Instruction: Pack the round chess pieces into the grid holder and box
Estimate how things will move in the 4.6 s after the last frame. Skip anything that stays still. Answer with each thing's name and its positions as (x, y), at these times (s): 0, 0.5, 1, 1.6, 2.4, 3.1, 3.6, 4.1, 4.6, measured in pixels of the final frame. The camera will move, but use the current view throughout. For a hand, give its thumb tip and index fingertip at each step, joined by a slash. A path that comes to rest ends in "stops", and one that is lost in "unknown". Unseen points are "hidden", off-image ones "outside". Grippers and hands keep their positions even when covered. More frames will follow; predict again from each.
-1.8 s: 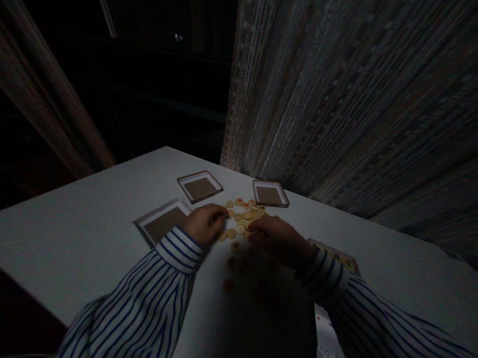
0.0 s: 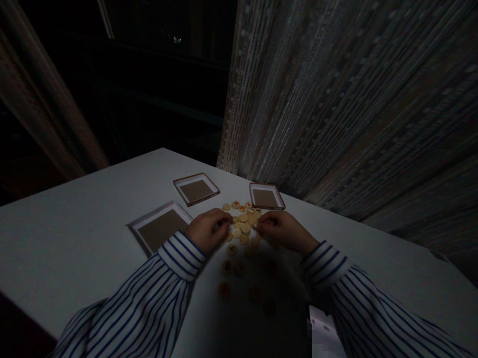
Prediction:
round wooden chess piece, black character: (256, 226) (252, 225) (249, 233) (246, 230) (269, 222) (269, 225) (268, 227) hidden hidden
left hand: (226, 223)/(232, 221) (239, 228)/(242, 223) (244, 230)/(246, 227) (244, 228)/(243, 227) (231, 211)/(231, 214) (230, 211)/(229, 214) stops
right hand: (257, 226)/(257, 227) (252, 223)/(252, 227) (247, 227)/(252, 232) (249, 240)/(243, 225) (270, 229)/(266, 218) (269, 229)/(267, 224) (267, 232)/(266, 227) (269, 233)/(266, 226) (263, 247)/(255, 235)

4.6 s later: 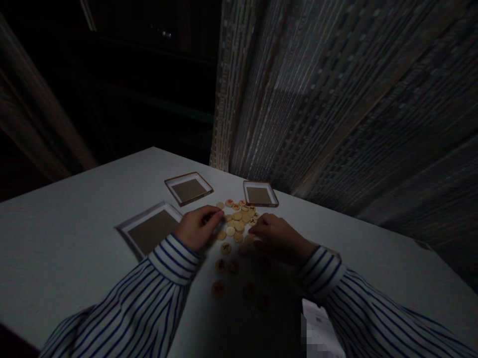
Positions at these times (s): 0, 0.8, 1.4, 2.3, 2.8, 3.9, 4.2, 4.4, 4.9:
round wooden chess piece, black character: (249, 239) (249, 238) (253, 234) (251, 229) (247, 232) (246, 235) (245, 233) (248, 239) (250, 240)
left hand: (224, 213)/(223, 215) (228, 226)/(231, 223) (229, 224)/(230, 222) (239, 237)/(242, 224) (242, 239)/(245, 228) (243, 242)/(246, 231) (242, 238)/(245, 230) (242, 242)/(247, 235) (234, 234)/(235, 228)
right hand: (257, 244)/(249, 232) (252, 246)/(247, 237) (255, 241)/(250, 232) (252, 239)/(250, 229) (251, 238)/(247, 234) (249, 235)/(245, 230) (250, 239)/(244, 232) (250, 252)/(244, 237) (252, 252)/(248, 241)

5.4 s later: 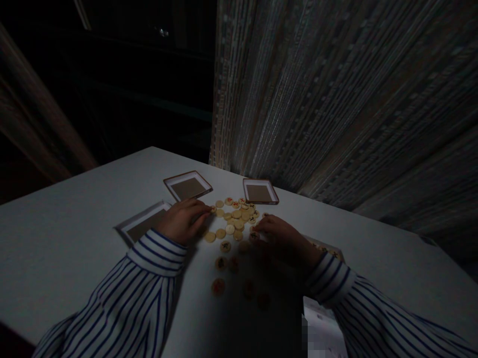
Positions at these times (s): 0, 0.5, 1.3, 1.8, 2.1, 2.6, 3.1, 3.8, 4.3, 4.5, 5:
round wooden chess piece, red character: (212, 210) (212, 210) (212, 210) (212, 210) (211, 210) (212, 209) (212, 209) (209, 211) (209, 211) (210, 212) (209, 219)
left hand: (208, 214)/(213, 212) (203, 229)/(210, 227) (203, 232)/(212, 227) (208, 220)/(213, 214) (210, 213)/(215, 206) (212, 210)/(217, 204) (212, 208)/(217, 204) (214, 217)/(215, 208) (214, 217)/(216, 207) (213, 218)/(215, 208) (208, 222)/(214, 213)
right hand: (254, 241)/(251, 234) (254, 247)/(250, 235) (253, 247)/(250, 233) (254, 244)/(250, 230) (253, 243)/(249, 231) (251, 245)/(247, 232) (248, 247)/(244, 234) (247, 247)/(244, 235) stops

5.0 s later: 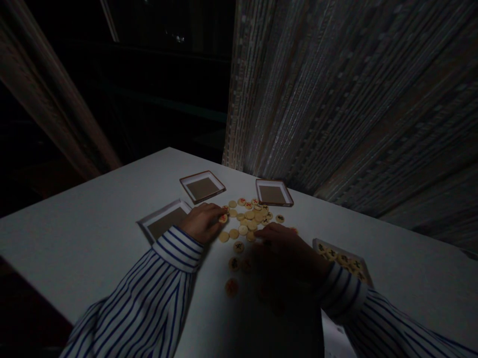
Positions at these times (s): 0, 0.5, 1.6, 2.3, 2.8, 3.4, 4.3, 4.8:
round wooden chess piece, red character: (224, 237) (224, 237) (224, 236) (225, 233) (226, 224) (230, 212) (228, 216) (231, 225)
left hand: (222, 221)/(227, 213) (218, 229)/(223, 223) (222, 244)/(232, 230) (223, 239)/(233, 229) (226, 228)/(233, 220) (230, 217)/(232, 207) (230, 218)/(232, 213) (230, 224)/(233, 211)
right hand: (260, 248)/(254, 238) (254, 244)/(248, 234) (251, 237)/(245, 232) (253, 237)/(247, 232) (254, 238)/(247, 231) (253, 238)/(248, 232) (250, 233)/(245, 229) (232, 231)/(230, 222)

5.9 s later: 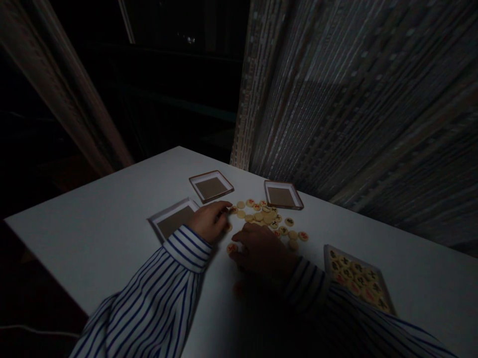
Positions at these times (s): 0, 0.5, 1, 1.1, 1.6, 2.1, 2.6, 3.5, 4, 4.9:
round wooden chess piece, red character: hidden (242, 235) (241, 233) (241, 230) (243, 219) (243, 219) (241, 220) (240, 225) (238, 229) (237, 230)
left hand: (224, 214)/(232, 206) (224, 216)/(233, 209) (224, 214)/(233, 209) (224, 214)/(233, 207) (233, 223)/(240, 210) (240, 227)/(242, 215) (242, 226)/(239, 218) (241, 228)/(241, 222) (238, 233)/(238, 225) (239, 235)/(236, 226)
right hand: (232, 250)/(234, 244) (243, 239)/(239, 233) (241, 235)/(239, 232) (240, 233)/(238, 227) (242, 221)/(241, 218) (245, 217)/(243, 217) (242, 219)/(243, 219) (251, 215)/(249, 219) (256, 226)/(252, 225) (251, 237)/(246, 232)

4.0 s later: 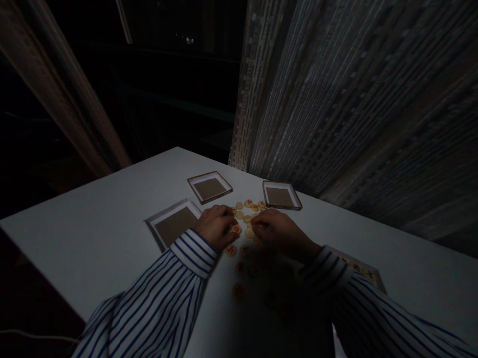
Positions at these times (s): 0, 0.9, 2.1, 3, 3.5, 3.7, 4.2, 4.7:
round wooden chess piece, black character: (249, 233) (249, 233) (253, 218) (251, 220) (251, 222) (251, 222) (250, 222) (249, 228)
left hand: (237, 234)/(237, 226) (237, 236)/(235, 227) (243, 228)/(241, 214) (251, 228)/(250, 217) (251, 227)/(250, 218) (251, 227)/(250, 218) (250, 228)/(250, 217) (247, 231)/(250, 223)
right hand: (255, 227)/(250, 226) (249, 237)/(245, 232) (253, 216)/(251, 219) (252, 215)/(251, 223) (253, 215)/(253, 226) (253, 216)/(254, 227) (262, 214)/(259, 221) (268, 217)/(265, 222)

